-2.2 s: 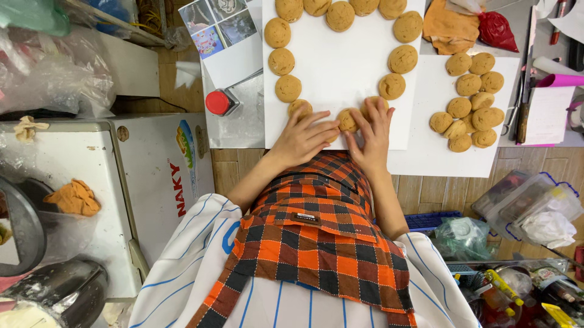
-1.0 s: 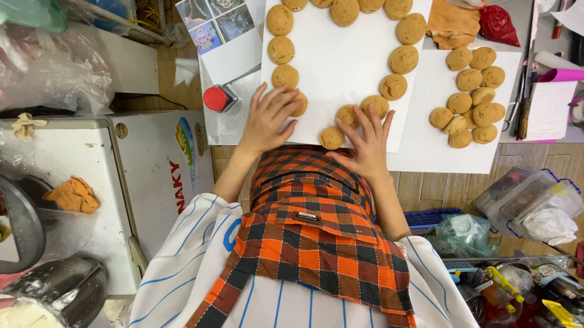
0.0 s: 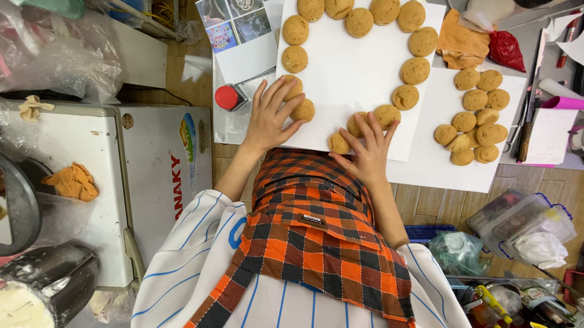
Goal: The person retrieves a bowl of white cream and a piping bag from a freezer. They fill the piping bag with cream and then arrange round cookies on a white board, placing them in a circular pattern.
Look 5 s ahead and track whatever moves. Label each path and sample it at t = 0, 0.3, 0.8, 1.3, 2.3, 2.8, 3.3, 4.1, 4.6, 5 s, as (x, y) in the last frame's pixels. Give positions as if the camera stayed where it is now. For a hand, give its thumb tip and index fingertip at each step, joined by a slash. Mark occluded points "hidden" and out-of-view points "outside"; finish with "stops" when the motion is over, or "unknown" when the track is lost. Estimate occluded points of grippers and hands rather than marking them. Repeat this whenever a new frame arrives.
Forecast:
round golden cookie: (340, 142) (331, 137) (331, 137) (331, 137) (318, 124) (312, 126) (317, 122) (326, 123) stops
round golden cookie: (359, 125) (359, 125) (357, 123) (357, 123) (342, 131) (335, 134) (333, 141) (368, 137) (368, 131) (368, 131)
round golden cookie: (386, 117) (388, 119) (383, 118) (382, 120) (378, 123) (378, 125) (386, 117) stops
round golden cookie: (405, 97) (405, 97) (403, 99) (407, 105) (401, 107) (401, 107) (401, 107) (414, 105) (409, 98) (409, 98)
left hand: (304, 121)/(303, 97) (302, 107)/(304, 83) (295, 79)/(294, 53) (290, 89)/(284, 56) (309, 135)/(316, 113) (315, 139)/(319, 113) (318, 136)/(321, 111) (362, 154)/(380, 124) (353, 140)/(367, 113) (324, 139)/(330, 115)
right hand: (329, 152)/(340, 130) (335, 144)/(346, 118) (383, 115)/(393, 98) (403, 118)/(418, 103) (334, 144)/(342, 126) (333, 145)/(337, 129) (332, 152)/(339, 135) (403, 133)/(425, 106) (443, 139)/(470, 130) (436, 139)/(464, 129)

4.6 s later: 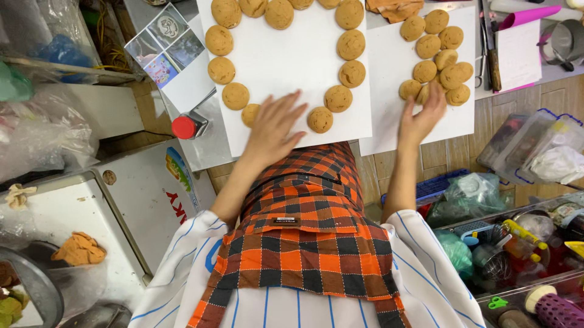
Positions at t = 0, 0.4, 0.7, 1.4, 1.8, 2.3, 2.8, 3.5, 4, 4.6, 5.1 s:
round golden cookie: (274, 126) (273, 127) (266, 132) (260, 131) (260, 131) (260, 131) (254, 129) stops
round golden cookie: (320, 119) (320, 119) (317, 120) (309, 122) stops
round golden cookie: (424, 94) (410, 89) (288, 134) (292, 131) (295, 130) (288, 135) stops
round golden cookie: (427, 110) (427, 110) (427, 110) (427, 110) (427, 110) (427, 110) (427, 110) (427, 110) (427, 110) (434, 107) (308, 34)
left hand: (305, 133)/(306, 103) (276, 141)/(272, 117) (271, 143)/(271, 123) (264, 141)/(253, 125) (289, 142)/(293, 124) (263, 137)/(264, 120) (264, 142)/(250, 113) (260, 145)/(244, 116) (263, 145)/(246, 118) (238, 137)/(213, 102) (242, 137)/(219, 108)
right hand: (404, 99)/(427, 82) (392, 103)/(414, 85) (293, 148)/(277, 124) (301, 141)/(301, 119) (333, 121)/(336, 103) (319, 131)/(327, 105) (327, 124)/(332, 97) (329, 125)/(334, 98) (394, 100)/(421, 83) (423, 103)/(445, 98) (308, 49)/(312, 28)

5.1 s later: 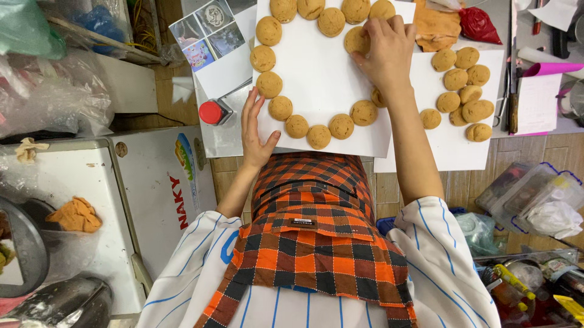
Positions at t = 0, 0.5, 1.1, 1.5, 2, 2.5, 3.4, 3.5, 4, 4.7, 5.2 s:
round golden cookie: (430, 118) (430, 118) (440, 112) (432, 66) (339, 44) (346, 45) (332, 45) stops
round golden cookie: (448, 102) (448, 102) (448, 102) (448, 102) (448, 102) (448, 102) (448, 102) (448, 95) (454, 92) (275, 31) (294, 28)
left hand: (280, 129)/(262, 97) (281, 128)/(264, 96) (342, 86)/(341, 67) (364, 81)/(361, 62) (308, 78)/(314, 69) (334, 74)/(342, 56) (346, 52)/(355, 2) (331, 56)/(335, 10) (256, 88)/(245, 63) (255, 90)/(251, 67) (296, 73)/(293, 49)
right hand: (355, 55)/(366, 35) (397, 62)/(404, 43) (425, 116)/(453, 101) (412, 79)/(443, 55) (339, 59)/(343, 33) (418, 55)/(434, 39) (456, 88)/(472, 77) (446, 97)/(463, 86) (437, 90)/(459, 80) (311, 52)/(309, 20) (451, 125)/(468, 120)

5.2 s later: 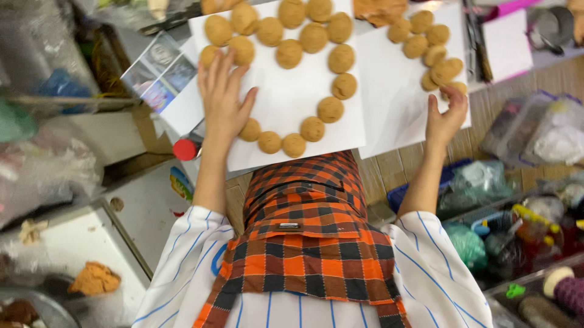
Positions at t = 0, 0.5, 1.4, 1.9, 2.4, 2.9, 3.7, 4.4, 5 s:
round golden cookie: (240, 50) (222, 46) stops
round golden cookie: (443, 73) (437, 71) (229, 88) (221, 73) stops
round golden cookie: (400, 31) (400, 31) (400, 31) (400, 31) (407, 24) (230, 106) (232, 95) stops
round golden cookie: (430, 81) (430, 81) (430, 81) (430, 81) (430, 81) (430, 81) (401, 77) (271, 111) (265, 114)
left hand: (256, 90)/(246, 70) (256, 114)/(249, 95) (215, 110)/(206, 94) (219, 112)/(214, 98) (216, 124)/(210, 110) (218, 131)/(212, 119) (235, 123)/(231, 109) (240, 130)/(236, 116) (272, 128)/(266, 101)
right hand: (429, 96)/(444, 87) (424, 70)/(451, 61) (240, 96)/(234, 78) (392, 40)/(400, 18) (389, 37)/(411, 13) (251, 115)/(240, 94) (392, 83)/(410, 71) (287, 117)/(270, 99) (405, 87)/(404, 84)

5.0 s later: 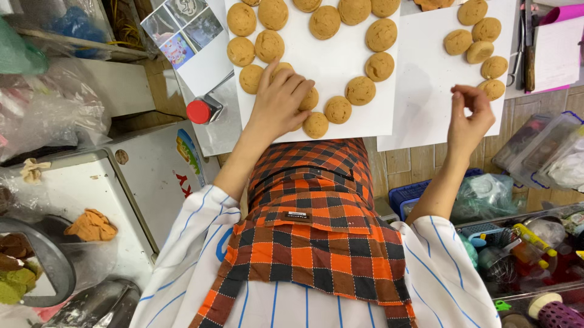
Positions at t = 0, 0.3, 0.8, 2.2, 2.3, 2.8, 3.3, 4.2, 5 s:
round golden cookie: (306, 97) (295, 68) (252, 70) (313, 92) (316, 93) (315, 93) (301, 94) stops
round golden cookie: (491, 89) (491, 89) (491, 89) (484, 78) (437, 66) (339, 79) (329, 83) (331, 83) (326, 79)
round golden cookie: (494, 67) (494, 67) (494, 67) (494, 67) (494, 67) (494, 67) (490, 68) (356, 61) (346, 47)
left hand: (309, 114)/(309, 84) (298, 87)/(301, 49) (231, 76)/(250, 44) (311, 103)/(316, 77) (318, 105)/(326, 82) (313, 100)/(322, 77) (310, 95)/(316, 61) (332, 86)/(340, 57) (346, 60)/(342, 38)
right hand: (457, 93)/(457, 89) (455, 102)/(454, 98) (314, 102)/(305, 85) (467, 83)/(513, 65) (426, 81)/(467, 50) (335, 90)/(343, 47) (483, 62)/(507, 44) (363, 70)/(369, 32) (403, 75)/(409, 61)

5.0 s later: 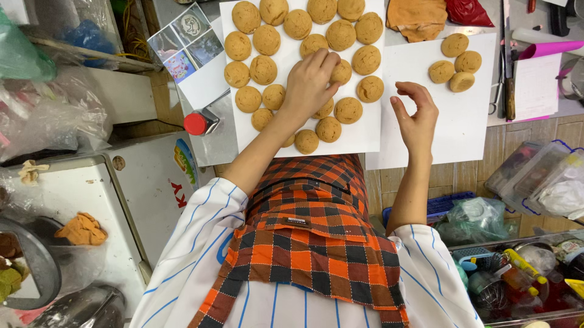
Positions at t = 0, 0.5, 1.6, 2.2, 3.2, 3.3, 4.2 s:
white square board: (304, 73) (292, 75) (287, 73) (301, 74) stops
round golden cookie: (340, 35) (340, 35) (322, 31) (334, 33) (335, 37) (337, 37) (367, 44)
round golden cookie: (314, 46) (299, 48) hidden hidden hidden hidden hidden
round golden cookie: (339, 71) (329, 67) (329, 67) (317, 58) (311, 45) (312, 45) (317, 42)
left hand: (338, 84)/(335, 64) (306, 68)/(301, 33) (324, 50)/(327, 14) (318, 69)/(313, 45) (308, 56)/(304, 37) (310, 57)/(305, 37) (315, 53)/(319, 32)
right hand: (394, 99)/(399, 87) (394, 85)/(397, 76) (364, 27)/(364, 6) (346, 40)/(348, 12) (337, 52)/(344, 25) (336, 55)/(343, 24) (359, 65)/(377, 35)

